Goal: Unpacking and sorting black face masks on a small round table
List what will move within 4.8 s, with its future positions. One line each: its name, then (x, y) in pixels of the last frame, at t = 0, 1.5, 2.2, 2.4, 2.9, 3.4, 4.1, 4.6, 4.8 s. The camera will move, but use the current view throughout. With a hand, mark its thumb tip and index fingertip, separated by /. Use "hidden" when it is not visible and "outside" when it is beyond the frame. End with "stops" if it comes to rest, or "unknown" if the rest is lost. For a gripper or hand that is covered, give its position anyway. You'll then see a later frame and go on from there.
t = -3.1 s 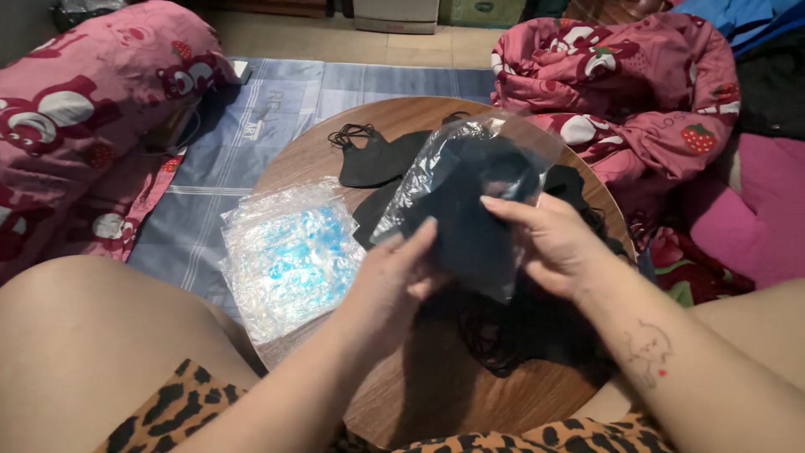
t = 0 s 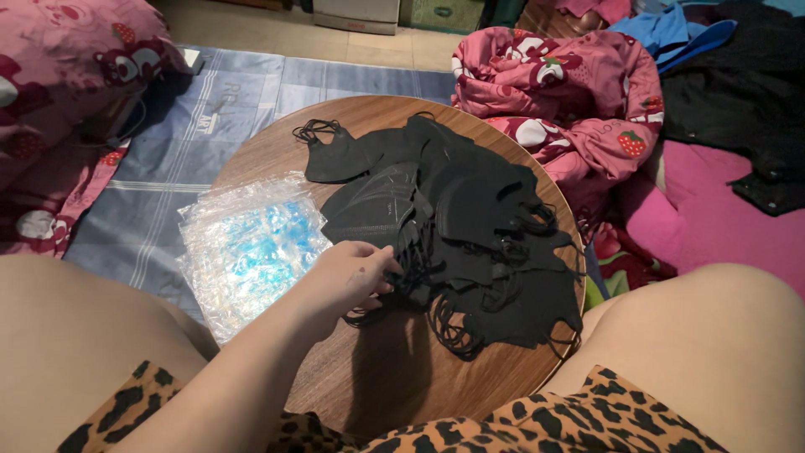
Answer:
black face mask stack: (478, 208) (478, 208) (478, 208) (478, 208) (472, 213) (470, 216) (427, 253) (420, 245) (422, 245)
left hand: (389, 248)/(393, 274) (380, 247)/(389, 264) (394, 250)/(402, 265) (393, 253)/(401, 267) (391, 247)/(403, 263) (353, 213)/(368, 226) (414, 218)/(434, 239) stops

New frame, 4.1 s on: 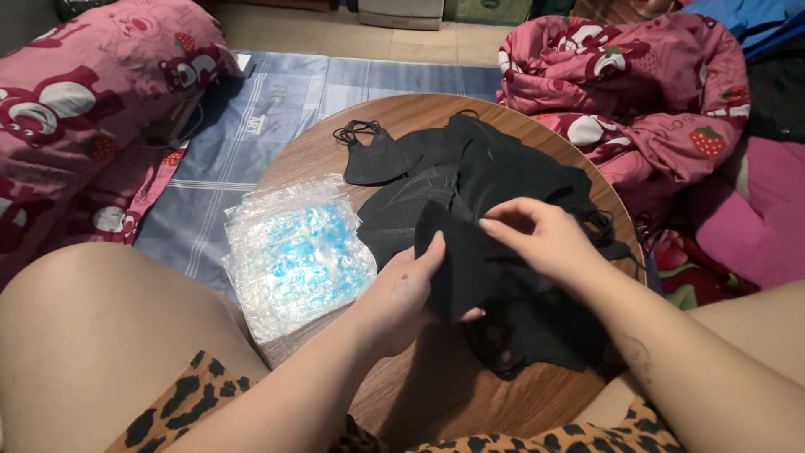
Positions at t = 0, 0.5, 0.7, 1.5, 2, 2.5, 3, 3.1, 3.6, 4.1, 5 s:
black face mask stack: (463, 264) (455, 257) (457, 257) (442, 259) (466, 263) (469, 264) (460, 265) (465, 267) (450, 251) (456, 254) (459, 256)
black face mask: (518, 201) (518, 201) (514, 219) (490, 241) hidden hidden hidden hidden hidden hidden hidden
left hand: (450, 224)/(471, 246) (446, 221)/(467, 247) (447, 220)/(466, 247) (448, 213)/(469, 243) (471, 239)/(479, 262) (468, 239)/(479, 268) (485, 255)/(487, 292) (471, 246)/(479, 284) (433, 221)/(447, 248) (443, 226)/(460, 255) (447, 227)/(462, 256)
right hand: (485, 229)/(490, 214) (511, 237)/(535, 196) (512, 236)/(536, 199) (491, 212)/(504, 177) (469, 222)/(467, 194) (467, 230)/(467, 203) (455, 239)/(445, 207) (460, 239)/(456, 193) (510, 228)/(532, 197) (510, 235)/(536, 200) (507, 237)/(532, 192)

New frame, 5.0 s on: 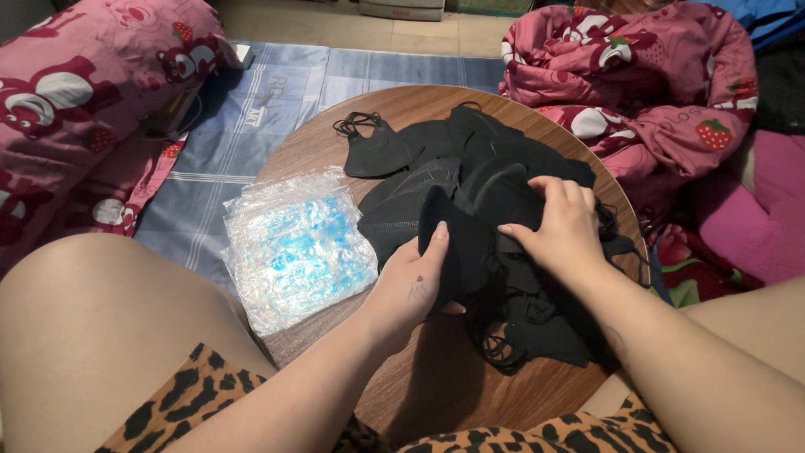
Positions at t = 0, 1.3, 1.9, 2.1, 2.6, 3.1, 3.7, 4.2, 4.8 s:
black face mask stack: (460, 249) (460, 248) (445, 248) (468, 251) (464, 254) (465, 254) (456, 240) stops
black face mask: (513, 208) (518, 205) (478, 242) hidden hidden hidden hidden hidden hidden
black face mask: hidden hidden hidden hidden hidden hidden hidden (517, 208) (538, 181)
left hand: (447, 220)/(463, 250) (444, 222)/(458, 249) (457, 209)/(468, 244) (469, 220)/(477, 254) (466, 226)/(476, 262) (469, 233)/(476, 269) (440, 202)/(449, 243) (433, 204)/(447, 241) (436, 206)/(456, 245)
right hand: (509, 231)/(534, 184) (530, 188)/(546, 188) (477, 211)/(480, 186) (473, 216)/(470, 197) (471, 223)/(468, 204) (468, 221)/(467, 186) (482, 236)/(483, 193) (507, 233)/(530, 190) (574, 149)/(580, 150)

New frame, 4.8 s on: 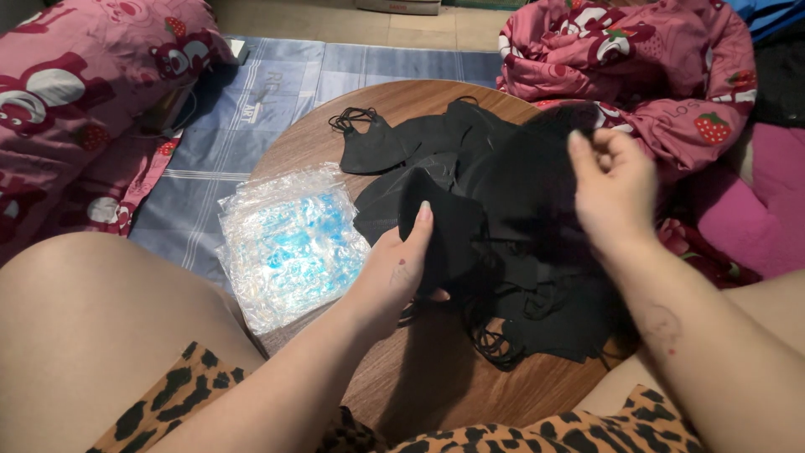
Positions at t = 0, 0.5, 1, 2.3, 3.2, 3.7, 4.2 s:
black face mask stack: (448, 234) (447, 247) (464, 251) (438, 235) (452, 240) (439, 241) (458, 247)
black face mask: (535, 176) (475, 240) hidden hidden hidden hidden hidden
black face mask: hidden hidden hidden (507, 200) (530, 167) (477, 231) hidden
left hand: (430, 202)/(452, 241) (459, 209)/(472, 254) (470, 220)/(478, 262) (423, 199)/(432, 233) (446, 216)/(458, 247) (452, 198)/(467, 236) (468, 217)/(472, 244)
right hand: (571, 143)/(577, 145) (471, 203)/(470, 179) (466, 215)/(459, 191) (503, 205)/(513, 181) (551, 153)/(558, 148) (472, 208)/(477, 175) (458, 219)/(460, 188)

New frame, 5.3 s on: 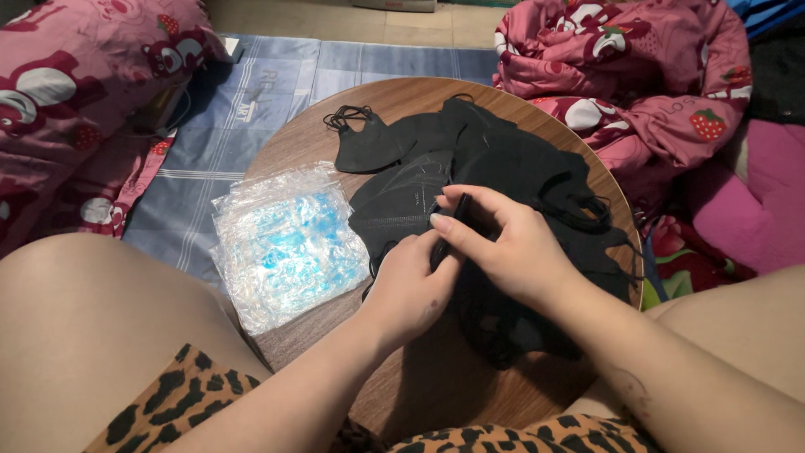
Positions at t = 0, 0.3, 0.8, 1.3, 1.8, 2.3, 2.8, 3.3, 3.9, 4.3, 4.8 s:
black face mask: hidden hidden hidden (501, 191) (497, 190) (493, 193) (514, 210) (516, 209) (532, 181) (489, 206) hidden
left hand: (459, 250)/(456, 257) (458, 245)/(457, 259) (407, 182)/(424, 221) (431, 193)/(448, 229) (432, 196)/(453, 234) (436, 203)/(450, 240) (437, 204)/(453, 238) (438, 206)/(455, 244) (435, 208)/(456, 245) (436, 197)/(460, 233) (475, 216)/(476, 248)
right hand: (435, 222)/(443, 192) (437, 220)/(440, 192) (488, 199)/(493, 195) (504, 221)/(533, 183) (500, 205)/(523, 178) (503, 200)/(519, 194) (523, 214)/(548, 192) (512, 219)/(539, 193) (557, 151)/(583, 148) (510, 166)/(527, 141) (467, 204)/(462, 174)

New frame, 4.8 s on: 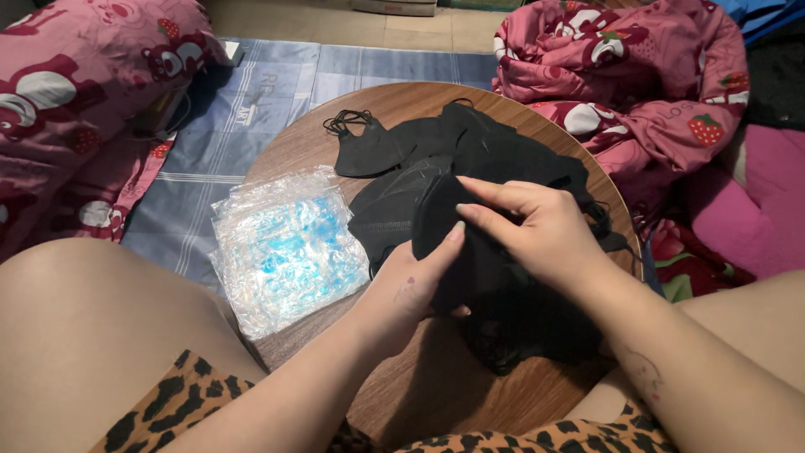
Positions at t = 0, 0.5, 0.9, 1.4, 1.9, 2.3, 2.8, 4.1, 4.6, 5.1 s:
black face mask stack: (463, 247) (463, 252) (453, 242) (453, 244) (450, 245) (449, 246) (453, 245) (443, 241) (433, 239) (454, 252)
black face mask: hidden hidden hidden hidden hidden hidden hidden (518, 197) (487, 209) (466, 247)
left hand: (473, 220)/(474, 252) (471, 222)/(473, 254) (468, 251)/(464, 261) (456, 263)/(456, 249) (450, 266)/(451, 255) (452, 265)/(454, 257) (447, 210)/(459, 248) (432, 205)/(440, 240) (439, 196)/(460, 233) (466, 217)/(467, 244)
right hand: (465, 207)/(460, 178) (463, 207)/(456, 179) (454, 204)/(457, 172) (436, 218)/(446, 184) (434, 222)/(441, 185) (432, 223)/(440, 186) (463, 223)/(473, 167) (524, 196)/(548, 183) (494, 206)/(519, 145) (467, 208)/(457, 184)

